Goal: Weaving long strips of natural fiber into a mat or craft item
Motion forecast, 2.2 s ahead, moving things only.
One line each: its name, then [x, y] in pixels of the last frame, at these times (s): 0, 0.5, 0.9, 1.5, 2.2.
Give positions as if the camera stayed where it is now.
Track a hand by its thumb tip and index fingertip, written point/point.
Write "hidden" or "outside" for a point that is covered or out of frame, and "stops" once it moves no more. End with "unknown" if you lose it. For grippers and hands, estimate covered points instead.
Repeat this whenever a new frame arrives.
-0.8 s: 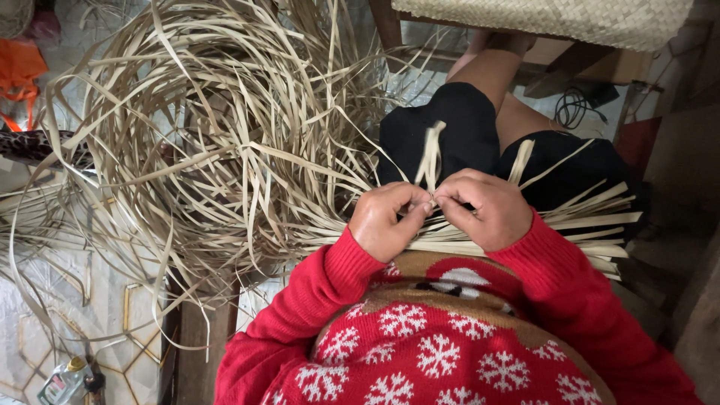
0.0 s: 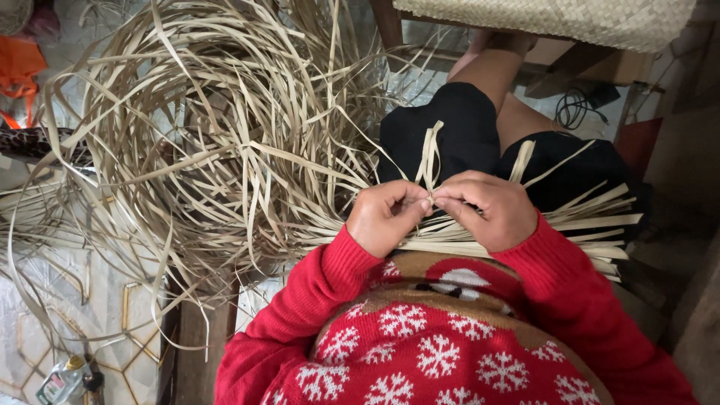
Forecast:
left hand: [428, 208]/[430, 203] [431, 209]/[434, 204] [429, 206]/[431, 199] [434, 212]/[436, 204] [431, 190]/[425, 202]
right hand: [440, 198]/[436, 196] [438, 201]/[439, 199] [439, 201]/[442, 195] [434, 208]/[446, 192] [445, 176]/[448, 187]

